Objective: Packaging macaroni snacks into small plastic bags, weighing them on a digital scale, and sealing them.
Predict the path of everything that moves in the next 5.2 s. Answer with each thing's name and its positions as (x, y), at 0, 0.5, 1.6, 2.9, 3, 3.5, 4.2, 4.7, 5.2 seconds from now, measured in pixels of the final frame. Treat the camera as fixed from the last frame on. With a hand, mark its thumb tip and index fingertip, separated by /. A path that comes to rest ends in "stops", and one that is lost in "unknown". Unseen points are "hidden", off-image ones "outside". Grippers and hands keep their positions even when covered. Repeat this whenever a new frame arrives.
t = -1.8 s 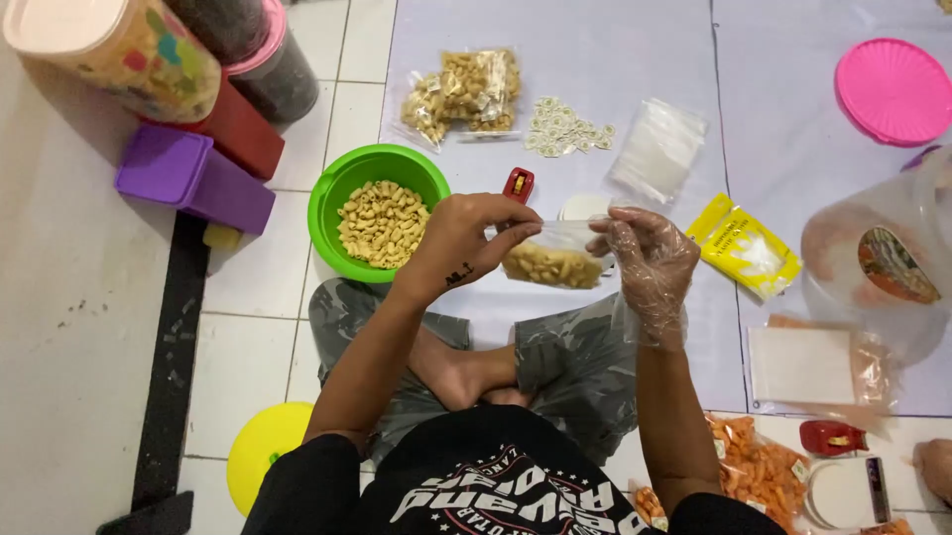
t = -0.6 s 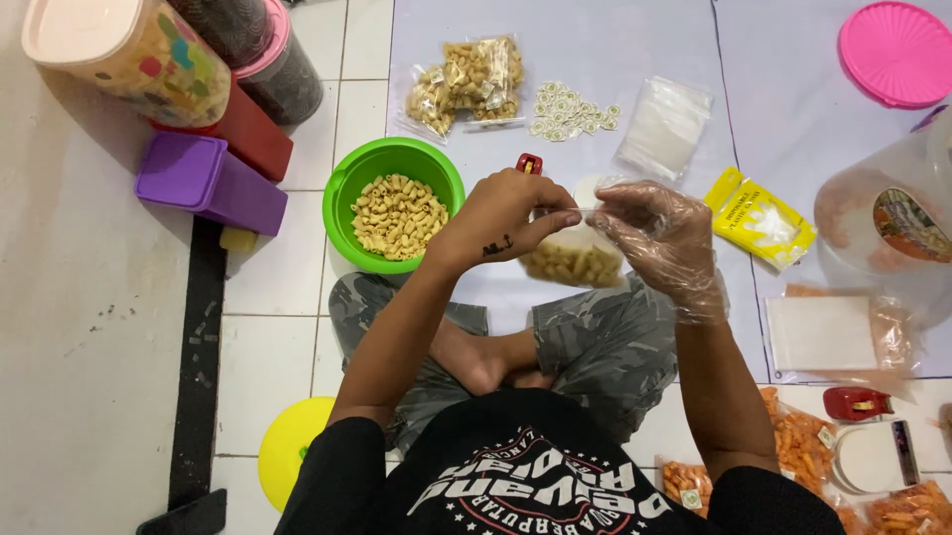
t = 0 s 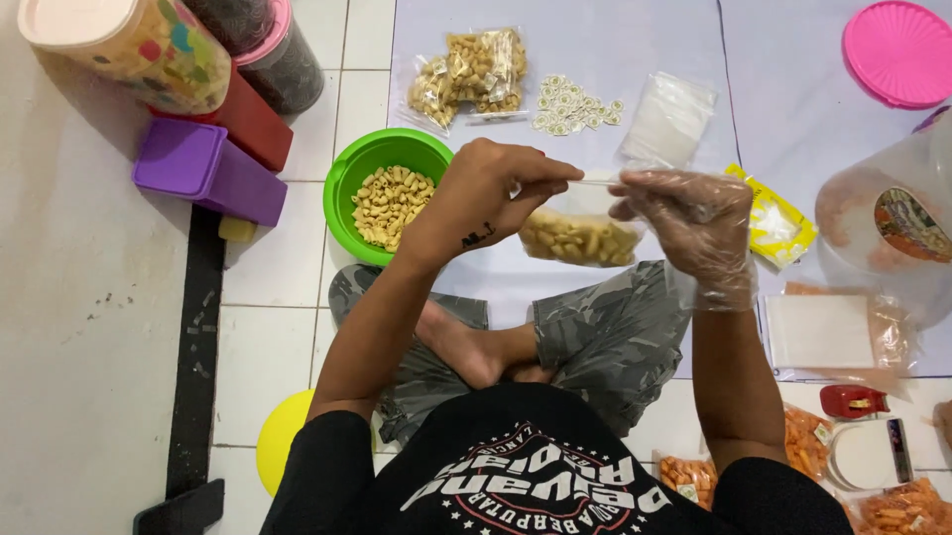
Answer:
clear bag filled with macaroni: (579, 232) (575, 220) (584, 210) (589, 216) (588, 216) (579, 203) (573, 209) (566, 215) (565, 228)
left hand: (562, 186)/(579, 182) (528, 189)/(568, 180) (523, 185)/(546, 169) (524, 201)/(550, 181) (541, 195)/(548, 178) (530, 173)/(542, 157) (535, 186)/(543, 166) (541, 173)/(542, 173) (554, 176)/(551, 175)
right hand: (624, 190)/(622, 180) (635, 205)/(642, 181) (652, 219)/(665, 181) (648, 199)/(665, 165) (645, 200)/(665, 177) (646, 194)/(659, 188) (627, 199)/(639, 173) (619, 205)/(625, 187) (588, 193)/(584, 192)

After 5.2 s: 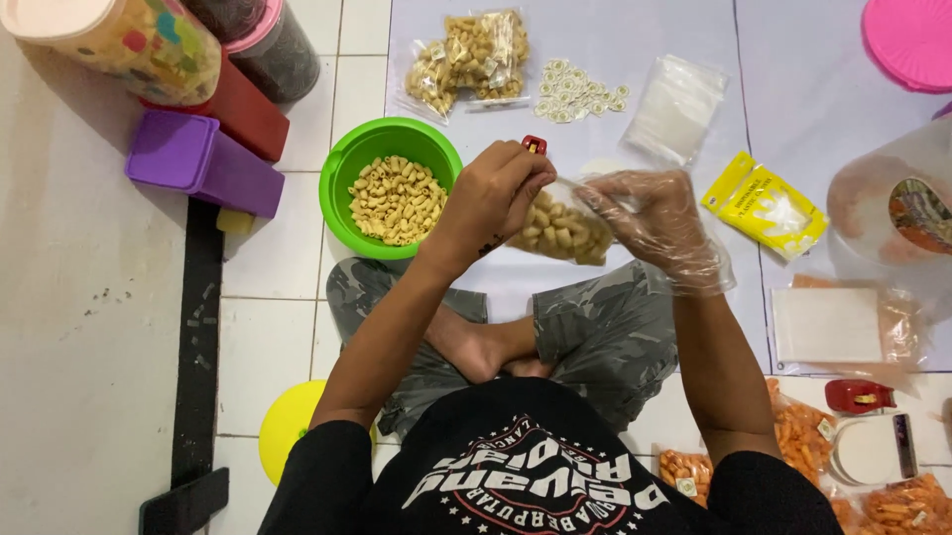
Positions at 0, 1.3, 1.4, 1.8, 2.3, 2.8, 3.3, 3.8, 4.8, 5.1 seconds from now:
clear bag filled with macaroni: (562, 226) (658, 187) (657, 193) (643, 192) (642, 194) (653, 199) (649, 200) (641, 203) (630, 203) (626, 202)
left hand: (550, 172)/(548, 170) (638, 344)/(645, 292) (625, 343)/(633, 302) (541, 321)/(535, 316) (572, 319)/(573, 314) (518, 171)/(514, 179) (521, 175)/(517, 183) (517, 176)/(507, 183) (517, 166)/(520, 174) (519, 172)/(519, 181)
right hand: (586, 189)/(583, 188) (692, 184)/(695, 183) (690, 189)/(694, 188) (673, 183)/(677, 182) (673, 184)/(677, 181) (688, 191)/(689, 192) (683, 194)/(684, 194) (673, 198)/(673, 197) (661, 196)/(662, 197) (655, 195)/(656, 196)

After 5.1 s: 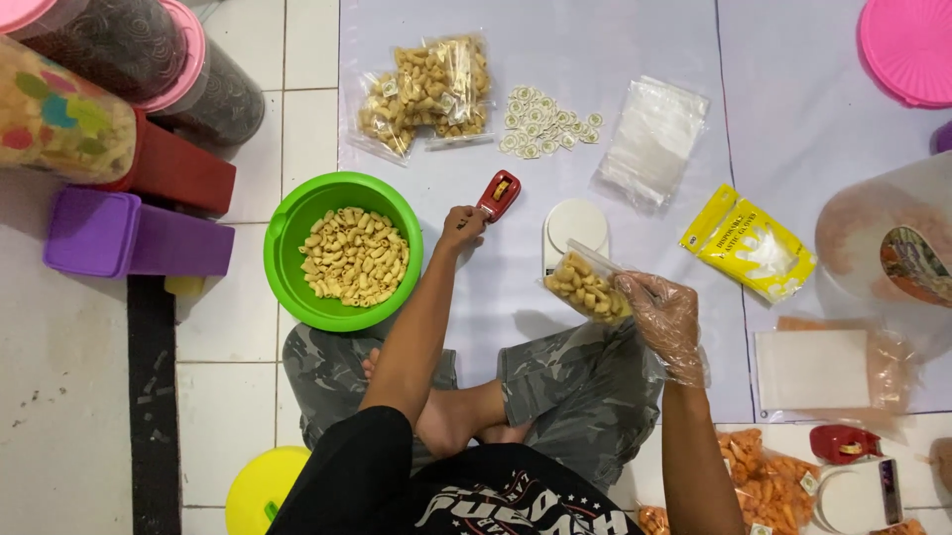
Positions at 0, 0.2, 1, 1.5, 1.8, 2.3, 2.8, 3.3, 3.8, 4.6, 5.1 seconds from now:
clear bag filled with macaroni: (589, 285) (588, 285) (581, 289) (562, 281) (554, 321) (542, 366) (527, 378) (525, 380) (530, 387) (529, 390) (530, 398)
left hand: (486, 214)/(486, 221) (481, 206)/(480, 216) (477, 223)/(474, 234) (490, 236)/(497, 226) (543, 301)/(550, 264) (541, 322)/(539, 285) (513, 325)/(520, 299) (521, 334)/(504, 303) (526, 338)/(521, 336) (518, 335)/(529, 339) (526, 351)/(520, 345)
right hand: (620, 280)/(622, 278) (618, 279)/(621, 279) (612, 283)/(614, 279) (593, 273)/(593, 268) (571, 289)/(566, 281) (561, 327)/(551, 319) (548, 337)/(537, 330) (545, 343)/(531, 339) (546, 354)/(540, 344) (557, 345)/(556, 335) (553, 368)/(548, 362)

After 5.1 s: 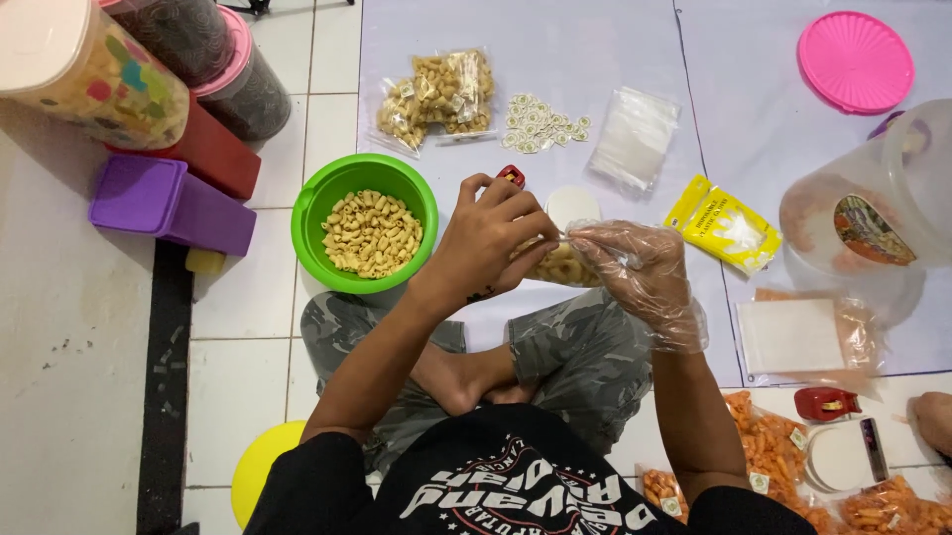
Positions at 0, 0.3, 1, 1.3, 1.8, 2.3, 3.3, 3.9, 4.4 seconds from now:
clear bag filled with macaroni: (562, 263) (556, 269) (494, 148) (467, 67) (457, 69) stops
small clear plastic bag: hidden hidden hidden hidden hidden hidden (635, 140) (581, 209) (566, 227)
left hand: (554, 241)/(548, 236) (553, 245)/(544, 240) (474, 139)/(473, 142) (445, 62)/(447, 74) (426, 96)/(404, 74) (518, 257)/(506, 284) (508, 268)/(505, 288) (516, 204)/(553, 206) (509, 224)/(510, 227)
right hand: (578, 245)/(574, 241) (572, 250)/(567, 244) (604, 244)/(621, 211) (584, 258)/(594, 231) (586, 255)/(592, 229) (614, 182)/(625, 159) (646, 141)/(641, 143) (634, 192)/(627, 200) (625, 203)/(632, 209)

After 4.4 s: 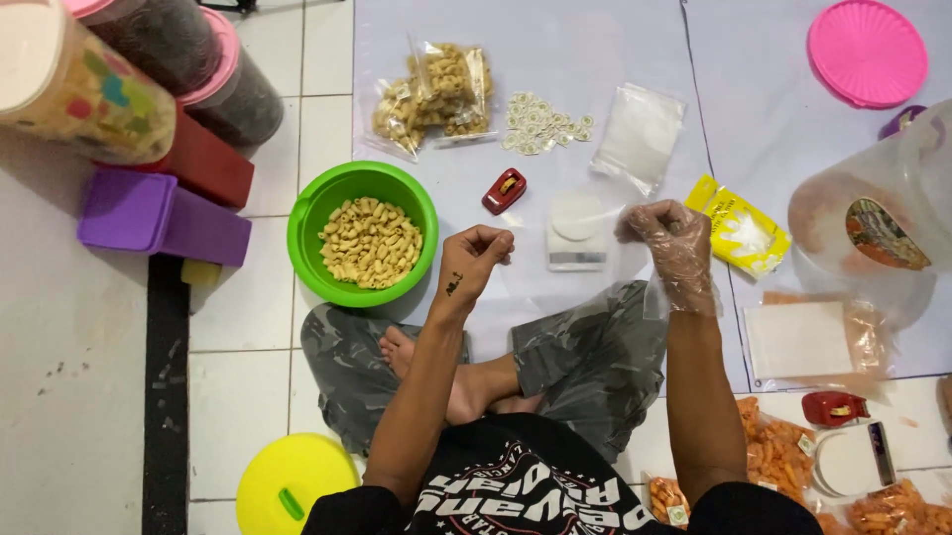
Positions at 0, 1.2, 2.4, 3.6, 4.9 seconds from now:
small clear plastic bag: (568, 238) (496, 251) (533, 284) (522, 270) (515, 197)
left hand: (510, 236)/(511, 239) (531, 251)/(502, 272) (498, 277)/(503, 256) (493, 247)/(489, 245) (491, 193)/(485, 201)
right hand: (628, 214)/(635, 219) (497, 290)/(513, 271) (576, 262)/(571, 233) (555, 242)/(557, 246) (547, 169)/(560, 160)

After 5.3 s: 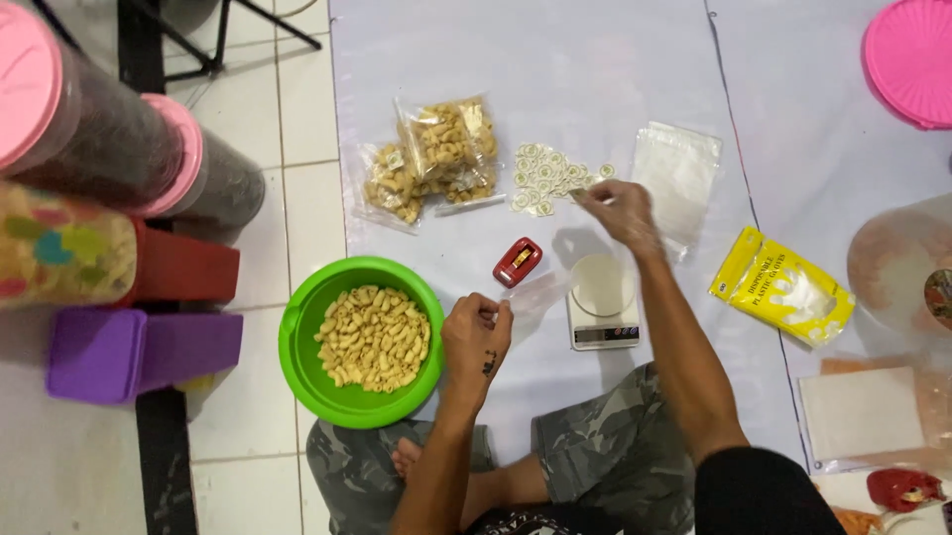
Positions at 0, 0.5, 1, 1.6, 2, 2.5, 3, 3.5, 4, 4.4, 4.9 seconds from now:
small clear plastic bag: (528, 302) (543, 342) (544, 371) (556, 340) (501, 353) (353, 374) (358, 379) (362, 367) (357, 367) (367, 359) (356, 366)
small white label: (577, 195) (568, 324) (574, 325) (582, 327) (518, 349) hidden hidden hidden hidden hidden hidden
left hand: (502, 307)/(497, 316) (517, 335)/(508, 342) (521, 363)/(515, 373) (522, 399)/(514, 406) (468, 399)/(467, 409) (315, 412)/(322, 400) (311, 385)/(323, 371) (328, 368)/(323, 371) (338, 378)/(335, 383) (333, 371)/(352, 383) (325, 364)/(347, 382)
right hand: (582, 204)/(586, 198) (580, 326)/(579, 320) (567, 376)/(570, 374) (597, 365)/(583, 330) (568, 370)/(520, 353) (389, 382)/(381, 377) (406, 325)/(394, 304) (427, 337)/(431, 312) (362, 351)/(352, 333) (375, 348)/(382, 335) (357, 370)/(346, 344)

